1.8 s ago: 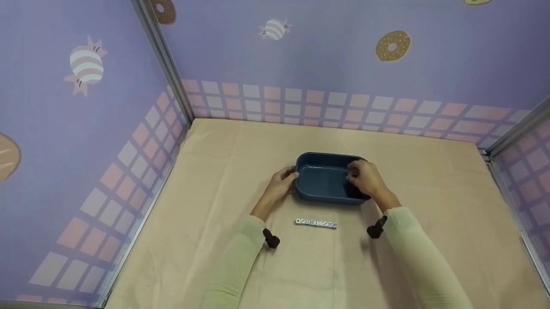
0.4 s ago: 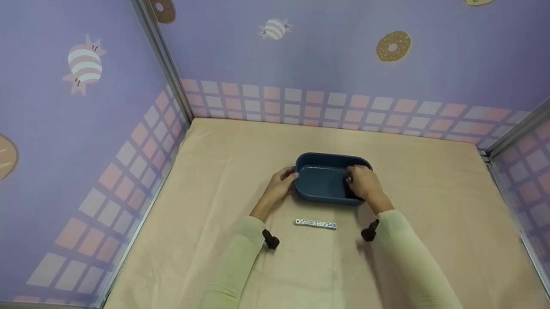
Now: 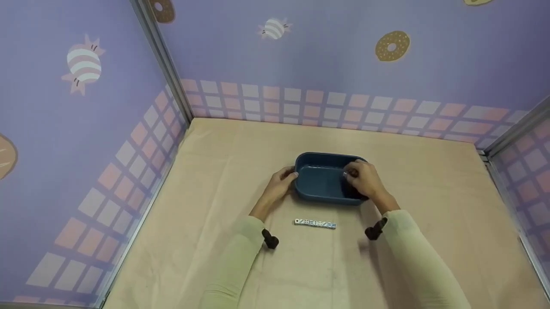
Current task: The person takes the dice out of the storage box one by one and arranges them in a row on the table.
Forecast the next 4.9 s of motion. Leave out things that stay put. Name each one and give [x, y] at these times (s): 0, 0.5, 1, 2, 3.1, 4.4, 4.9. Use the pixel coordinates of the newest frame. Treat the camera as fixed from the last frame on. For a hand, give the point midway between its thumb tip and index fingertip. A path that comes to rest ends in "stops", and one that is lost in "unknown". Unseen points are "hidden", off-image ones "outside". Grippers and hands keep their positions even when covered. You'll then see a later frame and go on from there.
small white die: [345, 174] [348, 192] [343, 218] [339, 225] stops
right hand: [341, 171] [346, 189] [341, 215] [335, 222] [331, 224] [345, 164] [344, 165]

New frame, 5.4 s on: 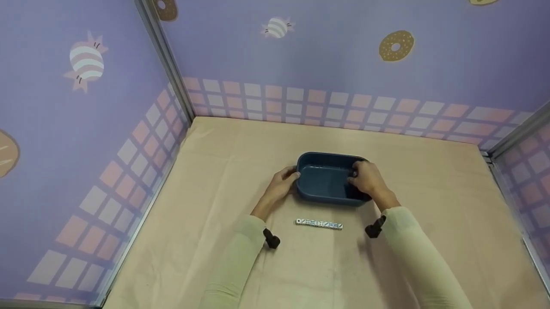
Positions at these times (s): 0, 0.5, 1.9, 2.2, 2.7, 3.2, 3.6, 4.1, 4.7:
small white die: hidden [352, 176] [345, 204] [346, 222] [345, 227] stops
right hand: [347, 169] [347, 172] [340, 202] [342, 220] [340, 225] [337, 225] [338, 224] [337, 224] [352, 189]

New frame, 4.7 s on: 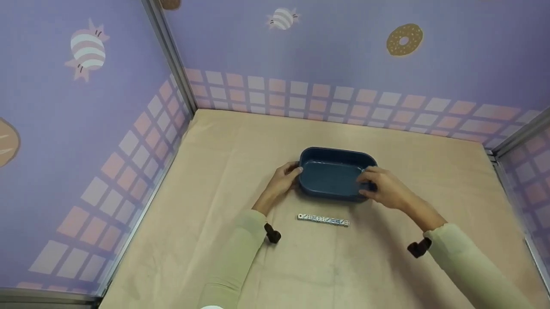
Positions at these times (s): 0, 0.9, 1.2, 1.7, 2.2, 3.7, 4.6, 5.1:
small white die: hidden hidden hidden [361, 178] [360, 178] [350, 224] stops
right hand: [355, 185] [362, 180] [362, 179] [362, 179] [356, 177] [345, 221] [345, 220] [360, 181]

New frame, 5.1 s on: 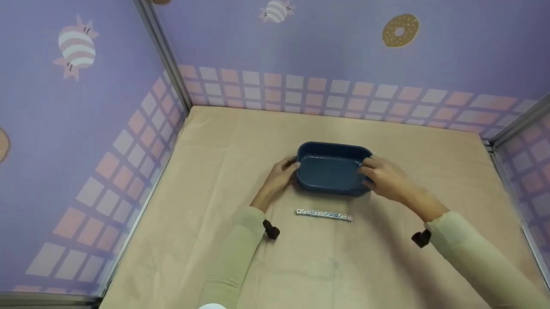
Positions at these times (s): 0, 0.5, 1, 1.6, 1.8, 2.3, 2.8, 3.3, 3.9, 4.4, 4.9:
small white die: hidden hidden hidden hidden hidden [357, 172] [358, 180] [361, 206] [353, 217] stops
right hand: [357, 175] [358, 168] [357, 169] [358, 168] [357, 168] [355, 169] [354, 178] [356, 205] [351, 214] [346, 215] [346, 216]

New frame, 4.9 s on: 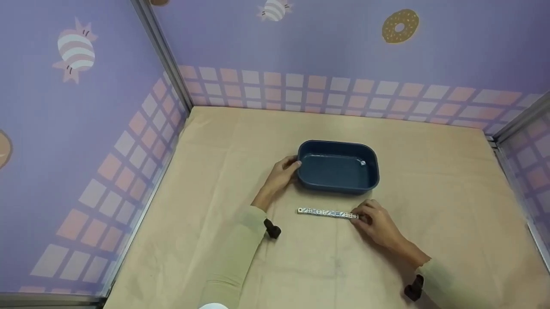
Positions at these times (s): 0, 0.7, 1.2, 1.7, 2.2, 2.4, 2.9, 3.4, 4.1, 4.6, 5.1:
small white die: [363, 162] [363, 162] [363, 162] [362, 164] [358, 167] [357, 168] [364, 173] [370, 210] [360, 216] stops
right hand: [348, 214] [355, 170] [352, 160] [357, 162] [356, 165] [353, 164] [360, 172] [365, 209] [353, 213] stops

